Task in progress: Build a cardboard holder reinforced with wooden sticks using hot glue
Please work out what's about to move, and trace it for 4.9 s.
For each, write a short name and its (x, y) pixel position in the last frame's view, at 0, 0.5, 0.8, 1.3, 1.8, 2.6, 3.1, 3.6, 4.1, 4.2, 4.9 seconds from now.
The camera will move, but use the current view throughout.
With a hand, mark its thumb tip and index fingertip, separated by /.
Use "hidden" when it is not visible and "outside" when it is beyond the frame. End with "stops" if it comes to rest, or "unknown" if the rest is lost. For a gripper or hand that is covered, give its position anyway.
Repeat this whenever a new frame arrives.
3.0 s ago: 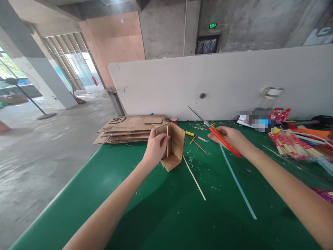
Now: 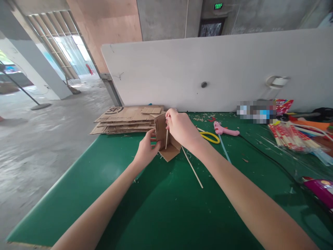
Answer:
folded cardboard holder: (168, 139) (167, 140) (167, 139) (166, 139) (167, 139) (165, 136) (165, 139) (165, 140) (172, 134) (176, 132) (185, 133)
wooden stick: (167, 135) (167, 134) (167, 134) (167, 134) (167, 134) (167, 131) (166, 139) (167, 141) (176, 138) (178, 139) (188, 144)
left hand: (159, 142)/(157, 131) (159, 144)/(162, 144) (159, 145)/(161, 144) (159, 145)/(162, 144) (159, 145)/(161, 145) (159, 137)/(154, 121) (164, 117)/(170, 114) (167, 119)/(173, 115) (162, 150)/(161, 152) (163, 147)/(162, 149) (167, 149)/(165, 146)
right hand: (170, 117)/(165, 119) (169, 118)/(164, 119) (170, 118)/(165, 119) (170, 119)/(164, 119) (168, 119)/(164, 120) (167, 122)/(165, 125) (165, 122)/(162, 124) (168, 123)/(166, 122) (178, 135)/(177, 136) (180, 136)/(180, 138) (173, 144)/(171, 147)

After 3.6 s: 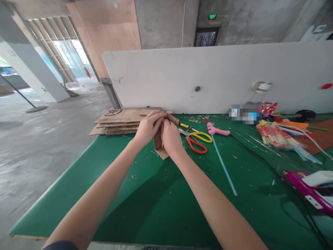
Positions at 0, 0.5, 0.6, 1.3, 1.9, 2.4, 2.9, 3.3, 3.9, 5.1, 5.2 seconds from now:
folded cardboard holder: (160, 138) (167, 133) (171, 131) (179, 132) (185, 138) (186, 138) (186, 139) (189, 142) (187, 137) (192, 136) (192, 134)
wooden stick: (163, 139) (171, 136) (173, 137) (182, 142) (185, 138) (187, 139) (187, 138) hidden hidden hidden hidden
left hand: (162, 119)/(168, 115) (159, 148)/(158, 151) (159, 145)/(159, 148) (163, 147)/(161, 144) (169, 153)/(168, 147) (168, 153)/(168, 148) (168, 154)/(168, 149) (168, 153)/(168, 145) (174, 162)/(172, 141) (155, 143)/(149, 149) (155, 145)/(148, 150)
right hand: (164, 123)/(162, 122) (172, 133)/(171, 134) (174, 134)/(174, 136) (168, 143)/(167, 145) (169, 145)/(166, 147) (169, 146)/(165, 147) (169, 146)/(165, 149) (171, 148)/(167, 150) (177, 141)/(175, 142) (178, 139)/(177, 141) (173, 141)/(172, 146)

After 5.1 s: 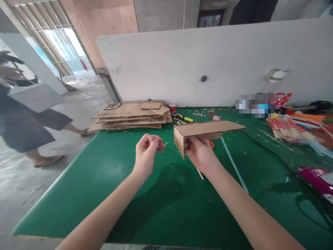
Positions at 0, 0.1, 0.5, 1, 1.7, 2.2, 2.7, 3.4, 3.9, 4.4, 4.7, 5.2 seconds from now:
red and yellow scissors: (211, 144) (211, 144) (211, 144) (211, 144) (211, 144) (199, 129) (200, 129) (212, 123) (232, 114) (204, 148) (199, 152) (184, 148)
folded cardboard holder: (202, 131) (201, 129) (187, 140) (186, 141) (171, 131) (163, 133) (172, 135) (189, 160) (169, 130) (170, 147) (172, 153) (168, 153)
wooden stick: hidden hidden (197, 127) (205, 155) (217, 173) stops
left hand: (160, 140)/(154, 146) (160, 141)/(153, 147) (167, 144)/(164, 146) (173, 144)/(173, 145) (159, 143)/(161, 137) (160, 140)/(160, 139) (160, 139)/(163, 140) (168, 142)/(167, 144) (152, 138)/(152, 134) (151, 137)/(150, 136) (153, 140)/(153, 138) (153, 139)/(154, 139)
right hand: (186, 134)/(185, 137) (180, 137)/(179, 142) (176, 138)/(174, 144) (198, 150)/(191, 154) (197, 136)/(202, 135) (200, 136)/(202, 129) (198, 136)/(203, 129) unknown

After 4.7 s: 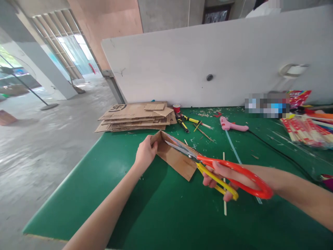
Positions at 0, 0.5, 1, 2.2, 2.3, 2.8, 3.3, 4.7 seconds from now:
red and yellow scissors: (207, 164) (188, 158) (190, 161) (187, 153) (187, 153) (187, 156) (184, 161) (183, 164)
right hand: (209, 165)/(200, 175) (183, 154)/(186, 171) (187, 159)/(188, 172) (205, 156)/(195, 152) (202, 155)/(195, 153) (199, 164)/(193, 156) (179, 167)/(197, 172) (172, 170)/(185, 179)

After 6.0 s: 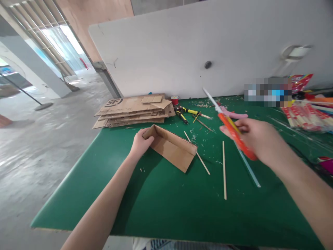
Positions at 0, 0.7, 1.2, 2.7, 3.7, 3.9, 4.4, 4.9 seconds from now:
red and yellow scissors: (227, 123) (205, 120) (208, 121) stops
folded cardboard holder: (171, 147) (174, 154) (174, 157) (176, 143) stops
wooden stick: (224, 169) (224, 169) (227, 171) (171, 141) stops
left hand: (152, 137)/(153, 129) (157, 135)/(157, 133) (159, 136)/(158, 132) (159, 140)/(161, 133) (160, 140)/(160, 138) stops
right hand: (220, 129)/(228, 136) (207, 123)/(209, 122) (222, 153)/(226, 160) (179, 149)/(174, 150) (176, 148)/(172, 150) (177, 148)/(172, 149) (175, 147)/(171, 146) (174, 146)/(170, 146)

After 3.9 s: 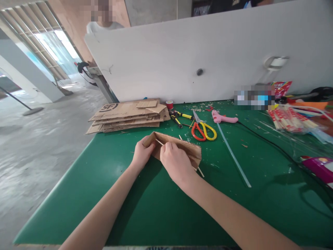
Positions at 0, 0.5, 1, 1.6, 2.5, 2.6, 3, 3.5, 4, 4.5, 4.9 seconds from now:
folded cardboard holder: (172, 147) (172, 147) (172, 148) (170, 139) (160, 126) (161, 126) (162, 126) (164, 128) (165, 137) stops
wooden stick: (164, 146) (164, 146) (165, 145) (181, 131) (155, 124) (155, 124) (156, 124) (157, 127) (161, 135) (160, 132) (160, 132)
left hand: (156, 144)/(156, 141) (156, 144)/(156, 143) (156, 143)/(156, 143) (154, 142)/(151, 133) (156, 144)/(154, 136) (154, 144)/(151, 129) (145, 124)/(150, 116) (156, 117)/(158, 115) (162, 116)/(163, 120) (160, 117)/(160, 121) (161, 113)/(160, 119)
right hand: (172, 152)/(167, 153) (170, 151)/(166, 150) (169, 150)/(166, 150) (161, 141)/(163, 142) (155, 145)/(158, 146) (155, 145)/(157, 146) (154, 145)/(156, 147) (156, 145)/(157, 147) (190, 120)/(182, 120) (165, 113)/(156, 115) (177, 99)/(168, 97)

